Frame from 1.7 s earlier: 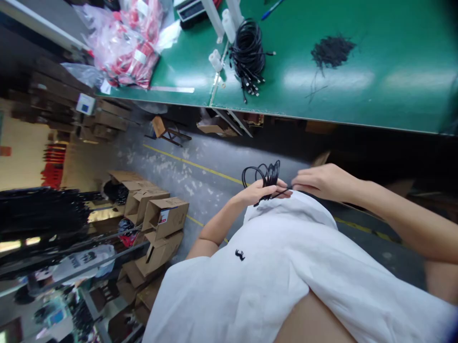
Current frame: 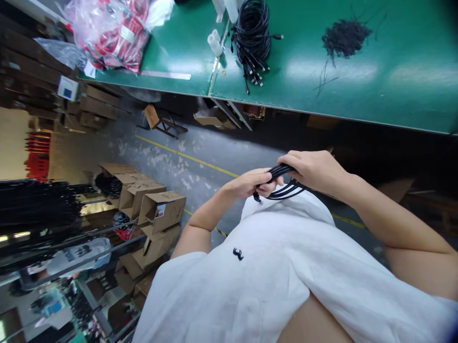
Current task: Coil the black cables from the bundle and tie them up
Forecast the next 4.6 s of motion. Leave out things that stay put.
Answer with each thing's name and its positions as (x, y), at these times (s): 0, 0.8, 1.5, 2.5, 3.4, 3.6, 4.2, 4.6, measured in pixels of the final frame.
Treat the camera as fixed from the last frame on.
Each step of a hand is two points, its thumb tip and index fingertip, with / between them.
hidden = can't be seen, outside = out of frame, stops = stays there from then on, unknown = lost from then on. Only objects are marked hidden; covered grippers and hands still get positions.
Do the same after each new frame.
black cable: (282, 181) (270, 152) (263, 169) (279, 110) (303, 75) (289, 82) (272, 111) (275, 110)
black twist tie: hidden hidden hidden (334, 87) (292, 77) (279, 84) hidden hidden
left hand: (274, 173)/(280, 184) (250, 138)/(255, 151) (252, 148)/(255, 159) (274, 104)/(270, 121) (301, 71)/(298, 87) (285, 85)/(285, 86) (280, 83)/(285, 95) (284, 90)/(278, 97)
right hand: (287, 167)/(281, 167) (277, 148)/(277, 150) (266, 153)/(263, 150) (328, 88)/(326, 96) (294, 81)/(293, 92) (284, 91)/(283, 99) (277, 96)/(278, 100) (282, 91)/(284, 101)

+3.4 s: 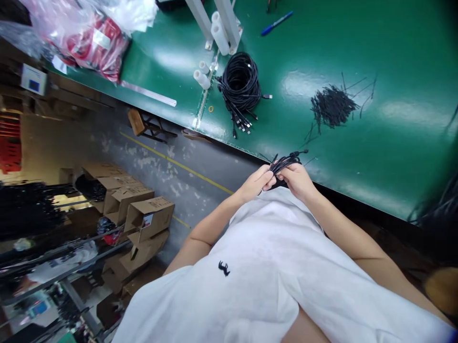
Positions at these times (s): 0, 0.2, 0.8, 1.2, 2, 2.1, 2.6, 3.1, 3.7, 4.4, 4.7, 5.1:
black cable: (283, 165) (269, 162) (249, 188) (251, 189) (264, 161) (268, 156) (273, 155) (266, 139) (293, 146) (268, 64) (237, 75) (239, 76)
black twist tie: (273, 162) (262, 160) hidden hidden hidden hidden hidden hidden hidden hidden hidden hidden
left hand: (279, 170)/(277, 175) (266, 169)/(267, 163) (261, 169)/(267, 168) (264, 177)/(258, 175) (267, 153)/(268, 149) (273, 162)/(272, 146) (281, 158)/(280, 154) (288, 149)/(283, 146) (247, 143)/(264, 148) (239, 72)/(248, 68) (229, 79)/(226, 72) (232, 90)/(233, 89)
right hand: (275, 166)/(274, 170) (265, 169)/(265, 172) (258, 175)/(260, 173) (262, 173)/(265, 174) (271, 154)/(270, 153) (273, 155)/(272, 153) (282, 151)/(281, 151) (283, 150)/(288, 156) (330, 162)/(327, 176) (278, 62)/(279, 72) (246, 80)/(249, 81) (309, 134)/(307, 131)

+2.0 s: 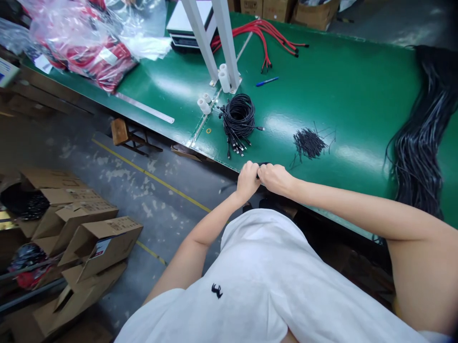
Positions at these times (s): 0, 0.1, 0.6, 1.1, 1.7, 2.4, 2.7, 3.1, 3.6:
black cable: (259, 181) (262, 177) (266, 176) (261, 163) (285, 171) (266, 108) (238, 111) (239, 112) (236, 109)
left hand: (260, 174)/(260, 171) (265, 183)/(264, 169) (271, 180)/(271, 177) (279, 173)/(274, 170) (246, 164)/(261, 169) (242, 108)/(249, 106) (230, 111)/(227, 105) (232, 120)/(232, 119) (236, 141)/(238, 136)
right hand: (265, 175)/(263, 175) (267, 176)/(264, 175) (273, 174)/(272, 174) (274, 173)/(278, 179) (315, 185)/(312, 198) (273, 107)/(273, 113) (243, 114)/(246, 115) (294, 162)/(291, 160) (274, 232)/(272, 234)

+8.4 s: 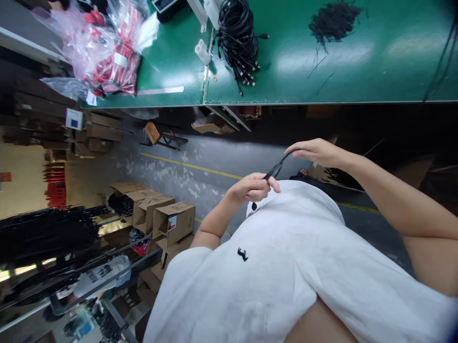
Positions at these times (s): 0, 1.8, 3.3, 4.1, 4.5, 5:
black cable: (275, 170) (243, 149) (251, 170) (301, 163) (297, 176) (242, 160)
left hand: (262, 176)/(270, 184) (233, 140)/(234, 155) unknown
right hand: (297, 151)/(291, 152) (365, 172)/(371, 179) (380, 177)/(371, 184) (323, 159)/(311, 163) (327, 148)/(321, 153) (338, 181)/(339, 187)

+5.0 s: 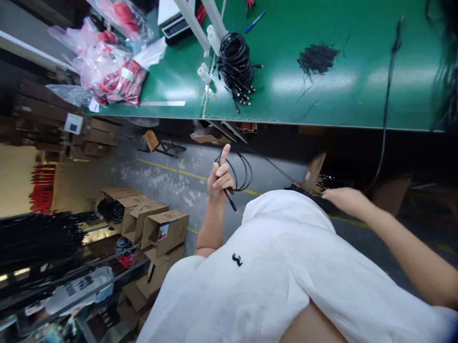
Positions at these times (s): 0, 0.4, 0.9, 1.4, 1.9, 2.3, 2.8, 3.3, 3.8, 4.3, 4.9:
black cable: (236, 171) (274, 185) (235, 172) (277, 187) (238, 171) (247, 177) (271, 202) (272, 185) (275, 152) (282, 113) (279, 106)
left hand: (222, 158)/(227, 147) (276, 193)/(282, 200) (221, 159)/(230, 151) (271, 186)/(271, 199) (202, 160)/(215, 152) (263, 177)/(268, 183) (277, 223)/(278, 223) (268, 180)/(266, 181) (262, 140)/(264, 148) (277, 106)/(273, 124) (280, 103)/(285, 116)
right hand: (326, 195)/(327, 200) (298, 171)/(295, 175) (325, 187)/(329, 194) (301, 167)/(302, 173) (314, 181)/(315, 186) (289, 193)/(292, 193) (279, 192)/(267, 196) (270, 178)/(274, 177) (290, 145)/(286, 150) (311, 105)/(313, 110) (353, 83)/(350, 81)

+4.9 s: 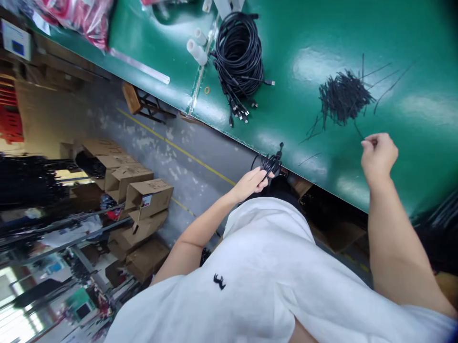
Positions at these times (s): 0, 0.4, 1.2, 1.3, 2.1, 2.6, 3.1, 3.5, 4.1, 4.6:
black cable: (268, 166) (279, 183) (250, 178) (252, 176) (253, 177) (250, 189) (260, 175) (267, 171) (278, 151) (278, 155)
black twist tie: (360, 133) (272, 195) (252, 196) (257, 193) (254, 182) hidden hidden hidden hidden hidden
left hand: (268, 169)/(272, 176) (269, 183)/(270, 199) (245, 195)/(250, 195) (247, 192)/(252, 194) (253, 181)/(257, 167) (259, 189)/(265, 184) (268, 179)/(264, 176) (269, 163)/(277, 149) (274, 165)/(273, 157) (286, 163)/(290, 167)
right hand: (365, 144)/(364, 138) (278, 206)/(275, 199) (259, 200)/(259, 196) (263, 197)/(265, 200) (257, 188)/(259, 188) (252, 193)/(257, 187) (255, 183)/(264, 179) (267, 158)/(266, 165) (273, 159)/(273, 162) (281, 163)/(279, 165)

